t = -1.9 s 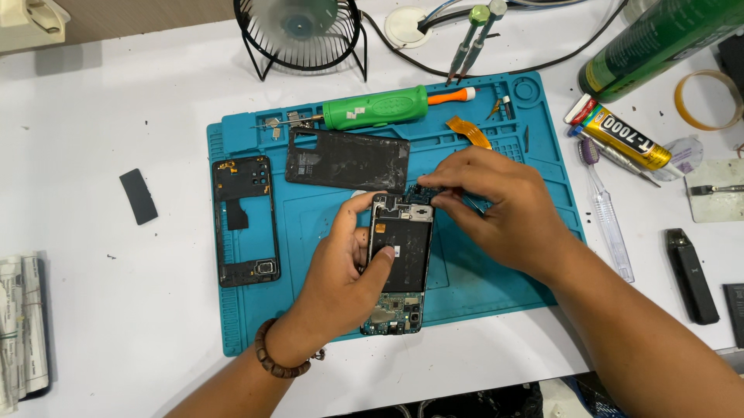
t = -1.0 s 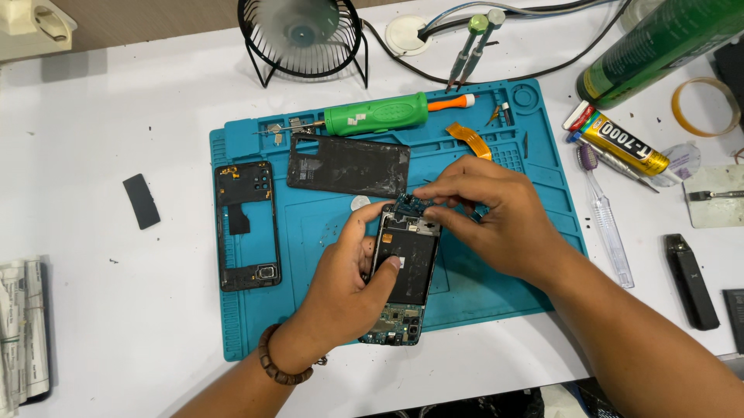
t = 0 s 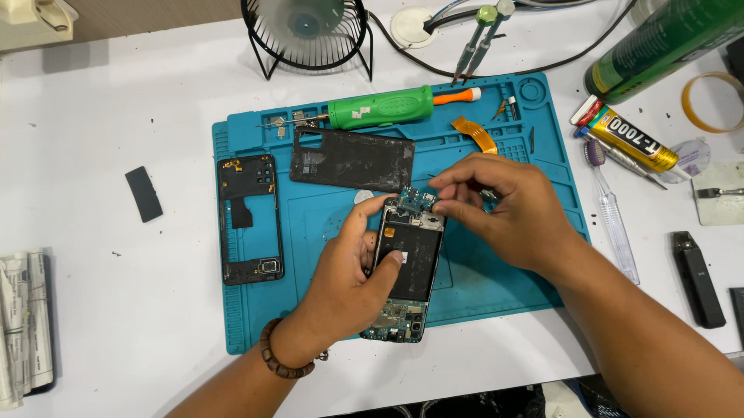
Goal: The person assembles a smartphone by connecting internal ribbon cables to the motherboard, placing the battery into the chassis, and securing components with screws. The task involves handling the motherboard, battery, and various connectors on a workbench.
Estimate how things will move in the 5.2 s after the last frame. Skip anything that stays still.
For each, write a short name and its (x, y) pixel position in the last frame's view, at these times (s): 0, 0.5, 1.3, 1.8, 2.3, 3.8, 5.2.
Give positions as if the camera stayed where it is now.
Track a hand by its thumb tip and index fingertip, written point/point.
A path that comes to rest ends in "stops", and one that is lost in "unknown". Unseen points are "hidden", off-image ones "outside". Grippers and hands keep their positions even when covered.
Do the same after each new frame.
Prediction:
small blue charging circuit board: (416, 200) (415, 200) (412, 209) (411, 213) (409, 218) (402, 221) (404, 240)
left hand: (401, 251)/(395, 201) (401, 251)/(395, 201) (399, 252)/(397, 202) (400, 251)/(400, 202) (398, 241)/(401, 206) (392, 237)/(397, 206) (398, 253)/(396, 259)
right hand: (434, 207)/(432, 189) (431, 209)/(427, 193) (428, 214)/(425, 201) (428, 218)/(421, 203) (427, 221)/(422, 209) (419, 228)/(419, 220) (415, 241)/(422, 244)

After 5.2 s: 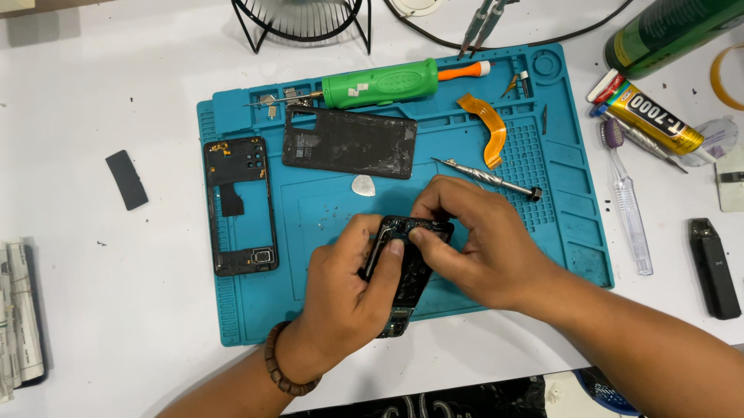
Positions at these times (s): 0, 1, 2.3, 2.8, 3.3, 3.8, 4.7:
open smartphone chassis with motherboard: (402, 276) (401, 276) (414, 281) (420, 286) (421, 288) stops
small blue charging circuit board: (403, 230) (395, 222) (411, 253) (415, 270) stops
left hand: (398, 245)/(395, 250) (396, 236)/(404, 225) (390, 269)/(401, 264) (397, 285)/(407, 271) (398, 287)/(408, 272) stops
right hand: (415, 231)/(423, 235) (415, 223)/(395, 216) (416, 259)/(405, 239) (417, 276)/(411, 255) (416, 278)/(409, 261) stops

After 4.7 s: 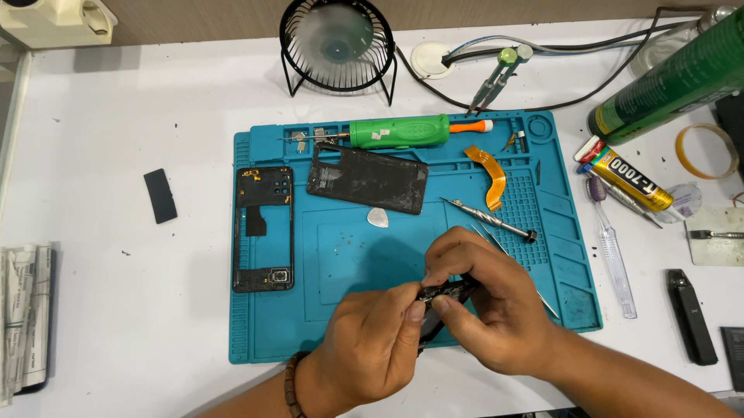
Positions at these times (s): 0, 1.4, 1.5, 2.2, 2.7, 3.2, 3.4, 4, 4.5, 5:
open smartphone chassis with motherboard: (435, 311) (434, 316) (425, 317) (419, 309) (411, 313) (410, 313) (410, 307) (398, 212) (382, 217) (374, 230)
small blue charging circuit board: (434, 291) (431, 272) (427, 261) (420, 248) (415, 256) (419, 256) (419, 250) (464, 212) (449, 229) (430, 268)
left hand: (416, 309)/(422, 299) (415, 281)/(431, 281) (402, 266)/(418, 274) (397, 258)/(413, 262) (394, 260)/(398, 282) (397, 256)/(399, 281) (398, 252)/(413, 263) (359, 220)/(350, 197) (346, 219)/(322, 185) (346, 217)/(337, 199)
right hand: (436, 296)/(427, 286) (432, 275)/(428, 271) (431, 269)/(414, 251) (430, 264)/(415, 241) (424, 275)/(411, 244) (424, 276)/(413, 243) (426, 269)/(413, 239) (451, 224)/(455, 182) (435, 247)/(433, 212) (414, 278)/(405, 239)

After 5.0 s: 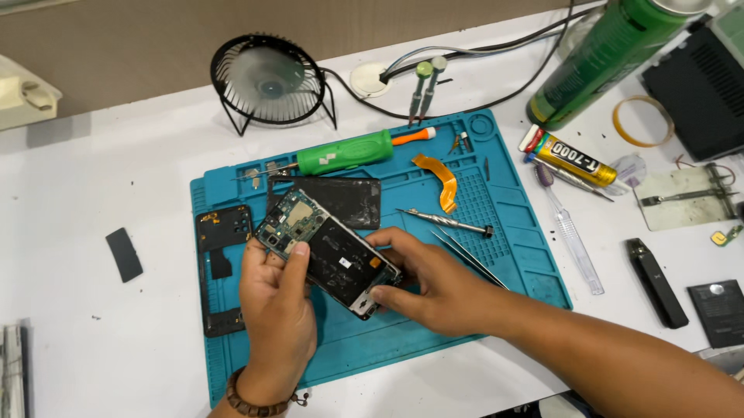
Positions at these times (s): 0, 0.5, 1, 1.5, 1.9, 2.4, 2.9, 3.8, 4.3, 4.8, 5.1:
open smartphone chassis with motherboard: (328, 252) (344, 271) (352, 276) (353, 276) (356, 277) (346, 265) (347, 260) (346, 264) (358, 268) (350, 268) (362, 278)
small blue charging circuit board: (387, 279) (389, 313) (391, 323) (391, 321) (398, 318) hidden hidden (396, 301) (409, 307) (401, 307) (413, 313)
left hand: (299, 244)/(290, 227) (316, 252)/(303, 221) (331, 256)/(324, 228) (332, 254)/(328, 230) (338, 255)/(320, 222) (324, 257)/(308, 237) (328, 254)/(308, 233) (330, 255)/(306, 231) (343, 259)/(315, 232) (332, 260)/(310, 238) (349, 266)/(334, 243)
right hand: (371, 292)/(358, 255) (438, 185)/(451, 152) (442, 186)/(446, 161) (448, 181)/(441, 166) (452, 181)/(443, 179) (387, 287)/(377, 234) (398, 273)/(391, 216) unknown

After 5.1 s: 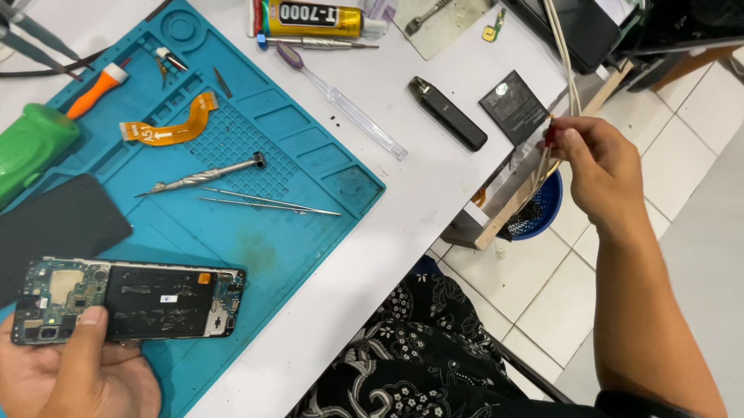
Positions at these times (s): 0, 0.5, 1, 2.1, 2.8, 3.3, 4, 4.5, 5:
open smartphone chassis with motherboard: (130, 302) (130, 298) (128, 296) (124, 300) (153, 275) (97, 321) (87, 326) (54, 321) (16, 330)
small blue charging circuit board: (231, 293) (227, 292) (227, 289) (226, 291) (239, 277) (179, 330) (169, 360) (130, 349) (92, 354)
flat black phone battery: (514, 108) (514, 108) (514, 108) (514, 108) (514, 108) (523, 93) (20, 280) (117, 256) (79, 290)
left hand: (87, 307)/(53, 290) (83, 306)/(39, 296) (82, 301)/(27, 293) (78, 300)/outside (108, 283)/(77, 266) (65, 327)/(30, 295) (42, 322)/(31, 294) (15, 328)/outside (6, 359)/(72, 314)
right hand: (575, 133)/(558, 127) (556, 136)/(545, 137) (560, 134)/(551, 139) (557, 136)/(550, 138) (521, 163)/(540, 81) (521, 119)/(529, 58) (65, 256)/(29, 289) (134, 254)/(117, 235) (118, 275)/(101, 247)

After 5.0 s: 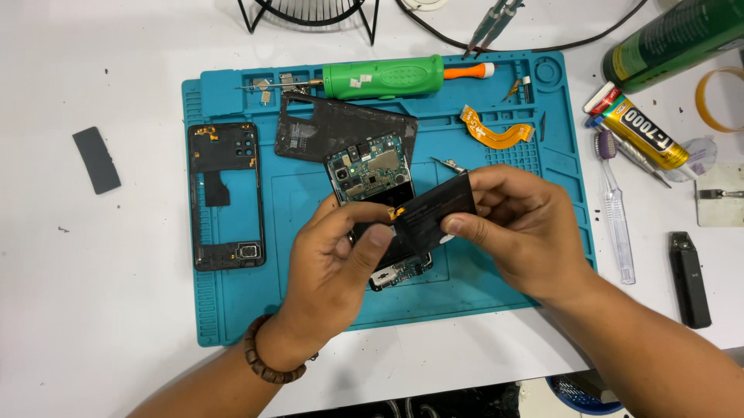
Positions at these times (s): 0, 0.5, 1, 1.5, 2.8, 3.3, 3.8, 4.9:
open smartphone chassis with motherboard: (379, 211) (380, 214) (379, 213) (384, 208) (391, 212) (395, 213) stops
small blue charging circuit board: (413, 268) (418, 271) (417, 270) (413, 259) (420, 273) (424, 280) (425, 282) (415, 275)
flat black phone battery: (432, 217) (416, 233) (447, 192) (398, 228) (400, 237) (402, 236) (407, 240) (400, 237)
left hand: (385, 233)/(396, 223) (400, 240)/(397, 244) (376, 228)/(363, 205) (371, 230)/(325, 150) (381, 235)/(338, 157) (398, 232)/(397, 203) (402, 233)/(406, 197) (371, 218)/(380, 218)
right hand: (448, 224)/(450, 196) (430, 236)/(439, 234) (476, 199)/(474, 170) (427, 229)/(425, 209) (419, 235)/(441, 179) (426, 228)/(437, 226) (426, 229)/(444, 243) (421, 248)/(434, 239)

